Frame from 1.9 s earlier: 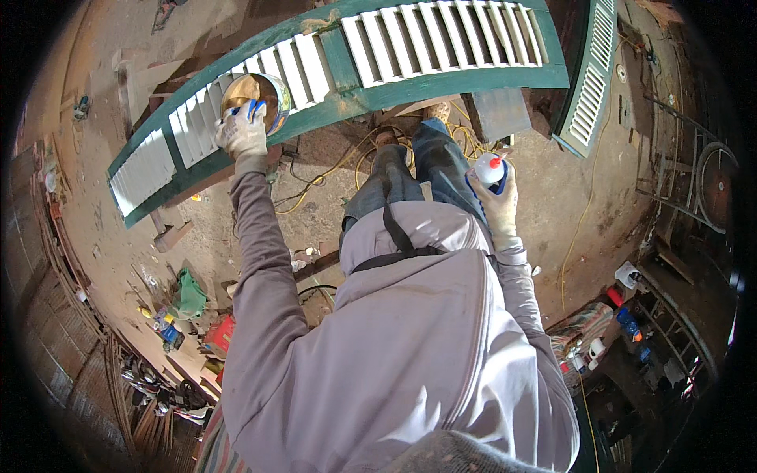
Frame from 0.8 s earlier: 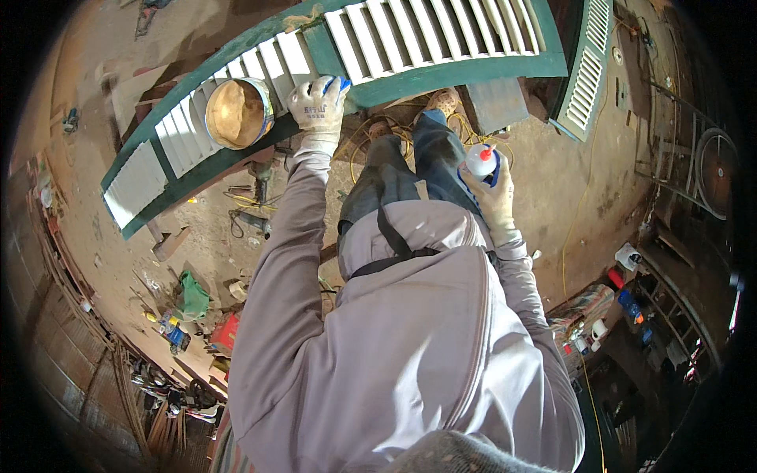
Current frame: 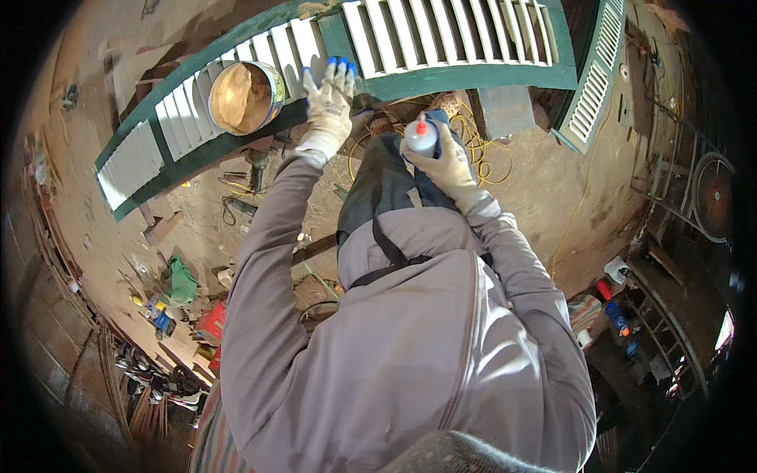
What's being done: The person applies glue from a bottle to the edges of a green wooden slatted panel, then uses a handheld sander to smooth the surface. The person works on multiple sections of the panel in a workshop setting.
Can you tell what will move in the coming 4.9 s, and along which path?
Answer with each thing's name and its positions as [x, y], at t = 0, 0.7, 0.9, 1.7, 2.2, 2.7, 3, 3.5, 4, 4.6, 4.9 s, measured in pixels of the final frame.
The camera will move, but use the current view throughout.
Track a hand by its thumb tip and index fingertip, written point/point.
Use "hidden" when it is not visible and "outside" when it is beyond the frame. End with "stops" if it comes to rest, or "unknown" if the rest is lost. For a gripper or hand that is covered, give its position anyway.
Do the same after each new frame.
plastic glue bottle with red nozzle: [421, 136] [372, 119] [369, 116] [366, 112] [370, 120] [441, 135] [481, 131] [562, 129] [595, 116] [607, 81] [615, 36]
round tin of sawdust filler: [246, 97] [246, 97] [246, 97] [246, 97] [246, 97] [251, 93] [329, 62] [426, 30] [405, 35] stops
left hand: [364, 83]/[342, 56] [347, 192]/[342, 189] [345, 188]/[340, 189] [347, 186]/[342, 187] [318, 155]/[295, 141] [278, 114]/[265, 105] [345, 96]/[332, 86] [419, 60]/[398, 53] [387, 36]/[364, 30] [370, 46]/[357, 44] [410, 31]/[386, 41]
right hand: [408, 154]/[428, 123] [357, 132]/[384, 116] [354, 127]/[382, 113] [352, 121]/[381, 111] [359, 136]/[382, 112] [426, 151]/[451, 126] [466, 143]/[489, 123] [557, 139]/[566, 117] [587, 124]/[593, 108] [603, 90]/[603, 75] [616, 47]/[612, 29]

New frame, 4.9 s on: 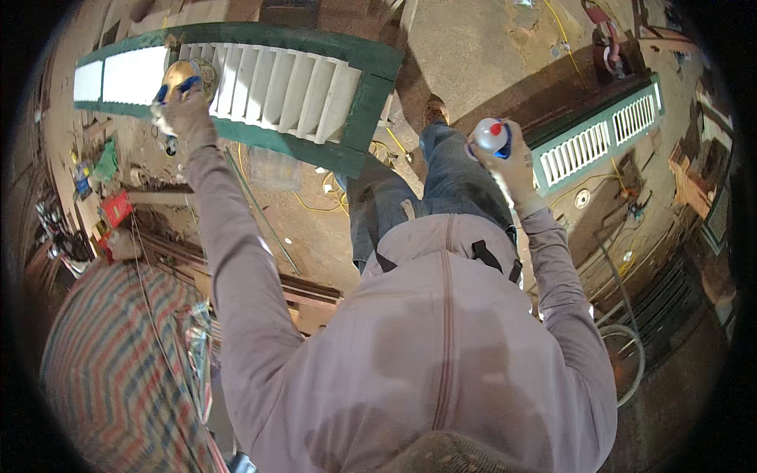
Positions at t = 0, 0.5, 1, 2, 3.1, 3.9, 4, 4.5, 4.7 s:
plastic glue bottle with red nozzle: [491, 135] [506, 131] [514, 125] [515, 118] [502, 122] [501, 137] [498, 133] [495, 122] [491, 112]
left hand: [198, 80]/[186, 83] [384, 88]/[378, 77] [387, 80]/[350, 52] [398, 106]/[371, 76] [407, 104]/[375, 73] [422, 99]/[372, 79] [418, 91]/[365, 76] [450, 94]/[401, 66] [443, 112]/[399, 80]
right hand: [473, 148]/[498, 125] [492, 143]/[510, 118] [501, 137]/[517, 113] [501, 130]/[519, 106] [487, 135]/[504, 109] [487, 151]/[503, 124] [484, 148]/[500, 120] [482, 137]/[495, 112] [480, 125]/[490, 102]

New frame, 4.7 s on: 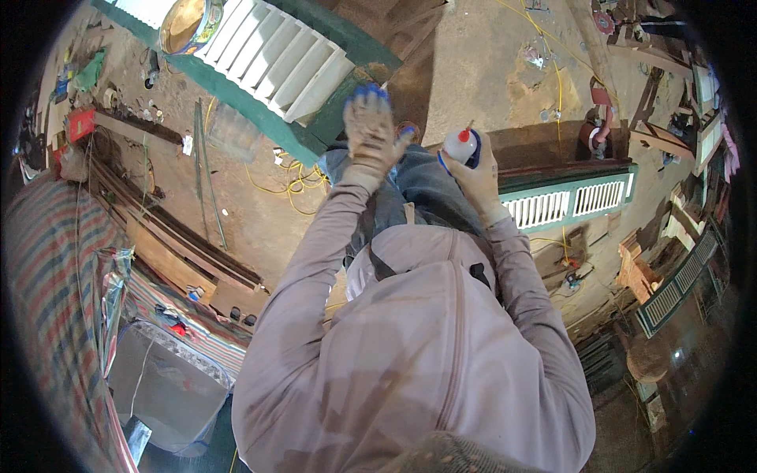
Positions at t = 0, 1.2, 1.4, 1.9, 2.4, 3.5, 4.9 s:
plastic glue bottle with red nozzle: [460, 144] [391, 94] [400, 100] [411, 111] [405, 108] [420, 120] [421, 101]
left hand: [413, 131]/[382, 87] [370, 188]/[356, 170] [369, 189]/[356, 173] [371, 189]/[359, 174] [369, 188]/[358, 175] [366, 190]/[356, 175] [208, 19]/[203, 18]
right hand: [444, 154]/[463, 135] [383, 107]/[404, 83] [392, 115]/[411, 90] [400, 126]/[424, 97] [393, 121]/[417, 94] [409, 132]/[431, 107] [395, 110]/[425, 86]

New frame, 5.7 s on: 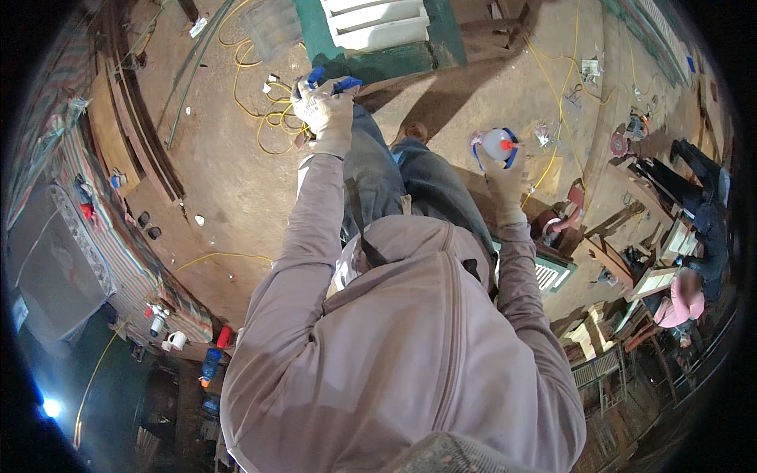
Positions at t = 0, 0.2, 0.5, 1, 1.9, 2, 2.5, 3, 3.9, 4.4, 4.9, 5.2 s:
plastic glue bottle with red nozzle: [497, 145] [496, 147] [501, 147] [492, 138] [488, 139] [486, 138] [483, 137] [480, 136] [476, 135] [468, 131] [450, 126] [427, 116]
left hand: [356, 87]/[342, 82] [359, 84]/[319, 78] [352, 79]/[289, 67] [351, 102]/[315, 74] [366, 96]/[331, 64] [375, 91]/[340, 57] [370, 99]/[342, 62] [355, 127]/[342, 81] [365, 112]/[328, 77] [378, 104]/[340, 65] [381, 123]/[358, 77] [379, 117]/[356, 78]
right hand: [479, 147]/[502, 135] [477, 150]/[499, 138] [480, 149]/[502, 137] [471, 141]/[494, 131] [467, 142]/[491, 132] [467, 142]/[491, 132] [464, 141]/[488, 131] [460, 144]/[482, 129] [454, 147]/[479, 131] [448, 138]/[472, 127] [432, 137]/[454, 110] [412, 129]/[432, 100]

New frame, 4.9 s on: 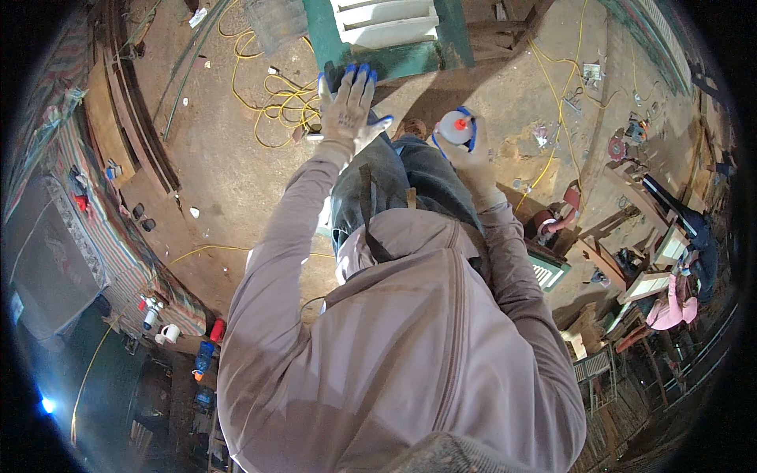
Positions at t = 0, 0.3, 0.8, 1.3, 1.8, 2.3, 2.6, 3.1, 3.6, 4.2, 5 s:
plastic glue bottle with red nozzle: [455, 128] [433, 117] [388, 93] [389, 85] [394, 104] [391, 90] [394, 109] [395, 99] [360, 84] [455, 126] [462, 127]
left hand: [385, 122]/[363, 74] [383, 116]/[361, 75] [326, 142]/[287, 130] [333, 147]/[309, 140] [335, 155]/[316, 148] [335, 155]/[318, 150] [337, 156]/[319, 151] [338, 155]/[321, 149] [257, 71]/[228, 71] outside [329, 63]/[307, 58]
right hand: [437, 138]/[460, 112] [417, 130]/[438, 101] [379, 109]/[401, 82] [379, 99]/[400, 75] [382, 116]/[404, 90] [381, 103]/[401, 79] [385, 122]/[403, 95] [383, 114]/[402, 84] [352, 94]/[364, 56] [434, 125]/[460, 111] [444, 134]/[466, 118]

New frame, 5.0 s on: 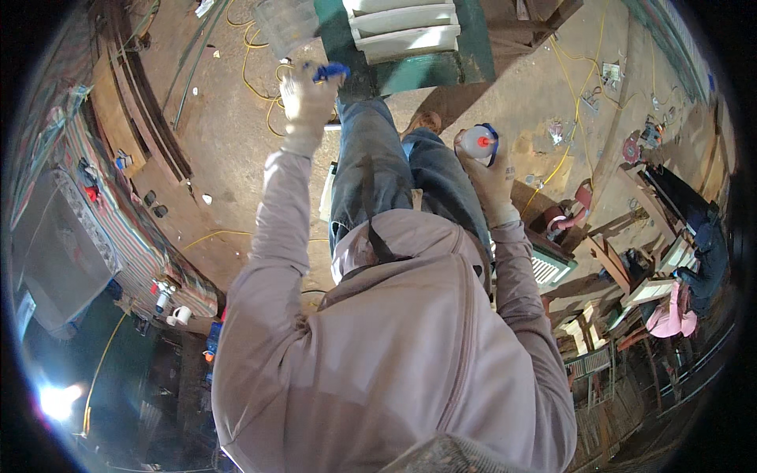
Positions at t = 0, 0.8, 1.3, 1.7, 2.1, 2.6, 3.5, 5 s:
plastic glue bottle with red nozzle: [478, 142] [468, 154] [442, 152] [437, 154] [403, 147] [403, 135] [387, 120] [384, 136]
left hand: [343, 71]/[319, 64] [342, 72]/[316, 67] [367, 77]/[313, 56] [346, 91]/[314, 73] [363, 85]/[329, 61] [346, 64]/[299, 52] [319, 146]/[303, 139] [326, 152]/[318, 148]
right hand: [459, 149]/[482, 132] [448, 167]/[470, 141] [424, 166]/[448, 135] [422, 170]/[443, 138] [400, 164]/[419, 136] [389, 150]/[412, 114] [372, 135]/[399, 108] [371, 150]/[397, 124]

